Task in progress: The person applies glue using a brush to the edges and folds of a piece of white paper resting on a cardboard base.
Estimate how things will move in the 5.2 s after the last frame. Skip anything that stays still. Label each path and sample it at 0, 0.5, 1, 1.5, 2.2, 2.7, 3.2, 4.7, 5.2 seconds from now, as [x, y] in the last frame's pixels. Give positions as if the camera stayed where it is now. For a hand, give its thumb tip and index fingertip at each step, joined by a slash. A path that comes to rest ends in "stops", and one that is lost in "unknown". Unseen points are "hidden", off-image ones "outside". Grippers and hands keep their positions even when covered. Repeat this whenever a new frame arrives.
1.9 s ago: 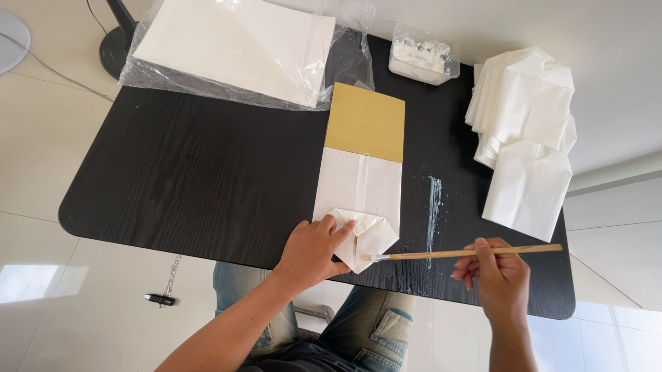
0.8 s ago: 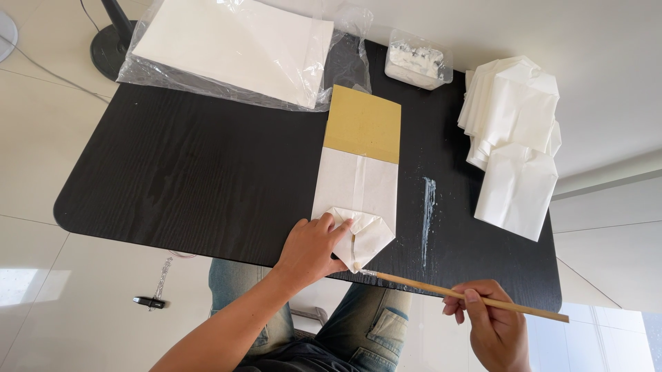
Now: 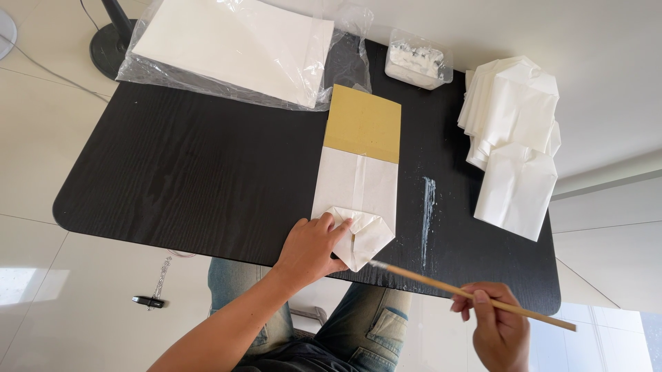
wooden glue brush: [472, 296] [454, 272] [473, 278] [460, 264] [433, 239] [443, 240] [464, 250] [473, 258] [462, 259]
left hand: [349, 267]/[350, 220] [349, 266]/[339, 207] [347, 267]/[340, 206] [348, 265]/[340, 210] [346, 267]/[339, 201] stops
right hand: [481, 293]/[464, 295] [460, 270]/[444, 271] [483, 273]/[467, 278] [464, 259]/[449, 267] [447, 230]/[436, 241] [458, 227]/[445, 243] [474, 233]/[461, 255] [490, 243]/[476, 264] [475, 244]/[461, 267]

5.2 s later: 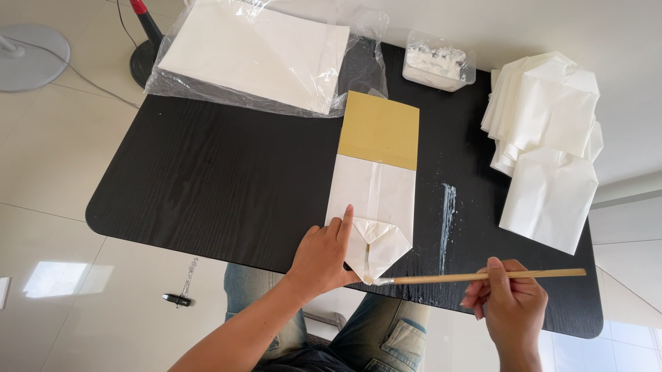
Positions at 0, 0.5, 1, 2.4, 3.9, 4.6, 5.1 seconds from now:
wooden glue brush: [479, 276] [481, 270] [523, 256] [486, 75] stops
folded white paper bag: [371, 216] [375, 214] [376, 212] [363, 213] [361, 247] [353, 245] [352, 244]
yellow cardboard template: [380, 133] [380, 133] [380, 133] [380, 133] [357, 184] [385, 181] [383, 182]
left hand: [367, 278]/[352, 208] [372, 276]/[354, 207] [377, 273]/[354, 204] [358, 264]/[361, 254] [351, 261]/[349, 226] [352, 263]/[336, 252] [352, 250]/[346, 267]
right hand: [494, 260]/[479, 284] [493, 255]/[479, 278] [538, 244]/[525, 258] [470, 92]/[462, 107] [353, 130]/[368, 128] [413, 92]/[445, 122] [410, 88]/[443, 120]

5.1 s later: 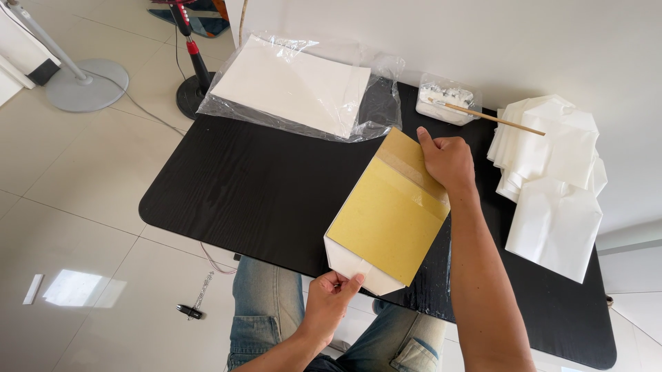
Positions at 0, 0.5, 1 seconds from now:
folded white paper bag: [361, 269] [365, 275] [312, 324]
yellow cardboard template: [392, 212] [411, 198] [383, 219]
left hand: [361, 274]/[354, 290] [344, 307]/[328, 325] [269, 343]/[279, 328]
right hand: [419, 130]/[448, 159] [441, 125]/[467, 151] [393, 158]/[400, 151]

